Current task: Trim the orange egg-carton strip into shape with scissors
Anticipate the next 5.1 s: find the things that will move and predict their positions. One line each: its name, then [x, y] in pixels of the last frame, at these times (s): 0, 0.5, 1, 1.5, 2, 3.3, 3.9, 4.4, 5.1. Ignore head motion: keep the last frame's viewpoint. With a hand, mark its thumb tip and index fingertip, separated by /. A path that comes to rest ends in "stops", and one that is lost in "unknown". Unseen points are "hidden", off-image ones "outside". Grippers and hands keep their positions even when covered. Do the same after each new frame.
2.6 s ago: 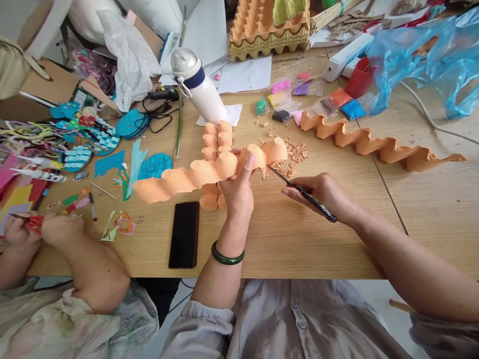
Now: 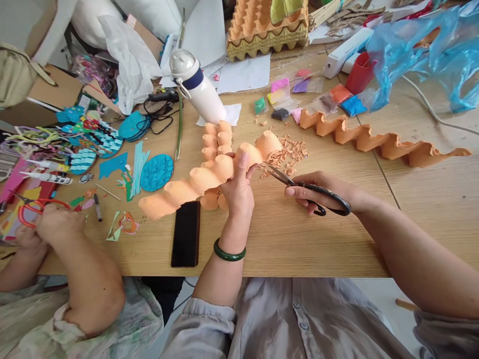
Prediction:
orange egg-carton strip: [211, 177] [244, 185] [275, 193] [290, 177] [266, 182] [274, 191] [276, 191] [273, 195] [276, 197]
black-handled scissors: [305, 188] [302, 190] [311, 181] [317, 172] [307, 179] [308, 173] [308, 180] [303, 183] [304, 182]
right hand: [280, 194]/[303, 201] [282, 181]/[284, 195] [290, 165]/[280, 182] [285, 175]/[286, 162] [280, 179]/[283, 166] [288, 171]/[283, 173] [290, 175]/[287, 186] [280, 186]/[286, 188] [280, 179]/[292, 194]

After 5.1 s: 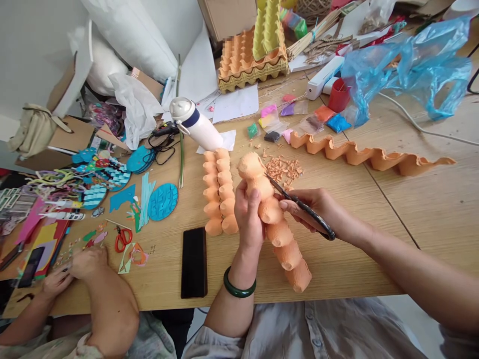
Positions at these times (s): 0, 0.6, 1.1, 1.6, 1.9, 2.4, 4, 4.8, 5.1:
orange egg-carton strip: [274, 221] [277, 222] [266, 233] [252, 236] [257, 238] [267, 244] [264, 240] hidden hidden
black-handled scissors: [299, 205] [299, 206] [297, 202] [301, 188] [297, 187] [293, 185] [300, 190] [303, 197] [301, 193]
left hand: [255, 185]/[254, 175] [261, 187]/[257, 177] [246, 178]/[265, 183] [246, 184]/[255, 175] [248, 180]/[262, 181] [255, 179]/[273, 184] [253, 179]/[266, 188] unknown
right hand: [276, 206]/[290, 216] [277, 204]/[297, 218] [280, 199]/[288, 207] [282, 188]/[289, 194] [285, 190]/[288, 178] [291, 183]/[288, 174] [278, 184]/[291, 196] [279, 167]/[275, 206] [271, 159]/[273, 201]

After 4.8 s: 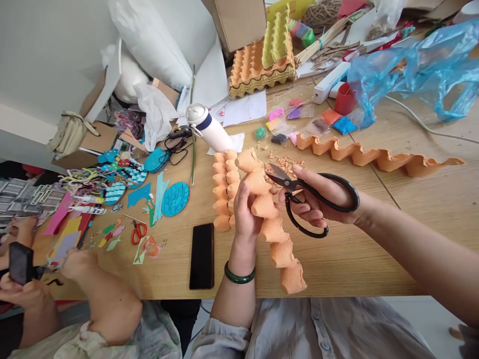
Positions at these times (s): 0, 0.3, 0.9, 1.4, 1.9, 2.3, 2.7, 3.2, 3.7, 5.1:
orange egg-carton strip: hidden hidden [275, 215] [280, 216] [280, 226] [277, 229] [279, 228] [283, 226] [279, 205] [328, 205]
black-handled scissors: [307, 193] [305, 189] [304, 188] [298, 174] [287, 174] [287, 176] [289, 176] [288, 175] [298, 191] [304, 190]
right hand: [285, 165]/[281, 201] [278, 158]/[279, 196] [272, 164]/[284, 194] [290, 178]/[292, 172] [288, 174]/[283, 164] [290, 176]/[288, 167] [291, 178]/[291, 172] [286, 177]/[289, 170] [272, 206]/[285, 196] [301, 190]/[303, 179]

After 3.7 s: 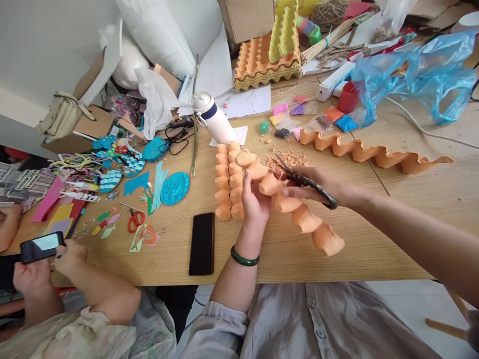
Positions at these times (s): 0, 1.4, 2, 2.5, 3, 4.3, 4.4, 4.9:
orange egg-carton strip: [281, 195] [330, 195] [342, 210] [333, 199] [345, 206] [339, 202] [339, 203] [315, 202]
black-handled scissors: [302, 181] [307, 181] [311, 183] [309, 182] [314, 183] [314, 183] [314, 183] [323, 184]
left hand: [248, 166]/[263, 164] [274, 174]/[276, 172] [271, 174]/[275, 169] [272, 177]/[275, 168] [275, 177]/[275, 167] [285, 180]/[285, 168] [284, 178]/[285, 167] [255, 167]/[265, 161]
right hand: [277, 194]/[288, 186] [305, 180]/[307, 171] [292, 188]/[316, 180] [294, 199]/[311, 174] [299, 187]/[319, 176] [294, 185]/[317, 177] [294, 184]/[317, 177] [300, 192]/[320, 190]

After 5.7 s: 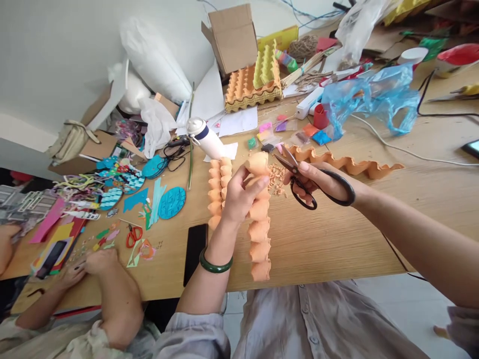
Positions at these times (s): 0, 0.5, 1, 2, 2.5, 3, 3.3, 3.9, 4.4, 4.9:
orange egg-carton strip: [260, 214] [273, 222] [274, 225] [272, 220] [249, 181] [254, 177] [253, 182] [233, 183] [237, 186] [237, 186]
black-handled scissors: [307, 177] [344, 193] [347, 194] [341, 183] [332, 167] [310, 170] [309, 177] [297, 190] [291, 192] [292, 192]
left hand: [270, 175]/[264, 162] [293, 194]/[272, 158] [299, 199]/[280, 161] [300, 195]/[288, 158] [285, 186]/[311, 156] [266, 189]/[266, 189] [265, 181]/[267, 179] [234, 179]/[240, 171] [233, 183]/[242, 171] [236, 182]/[242, 171]
right hand: [294, 162]/[288, 184] [319, 176]/[311, 198] [316, 181]/[320, 203] [317, 165]/[314, 189] [307, 164]/[303, 163] [297, 169]/[295, 162] [296, 182]/[291, 173] [282, 191]/[278, 188] [282, 194]/[282, 184] [282, 190]/[282, 184]

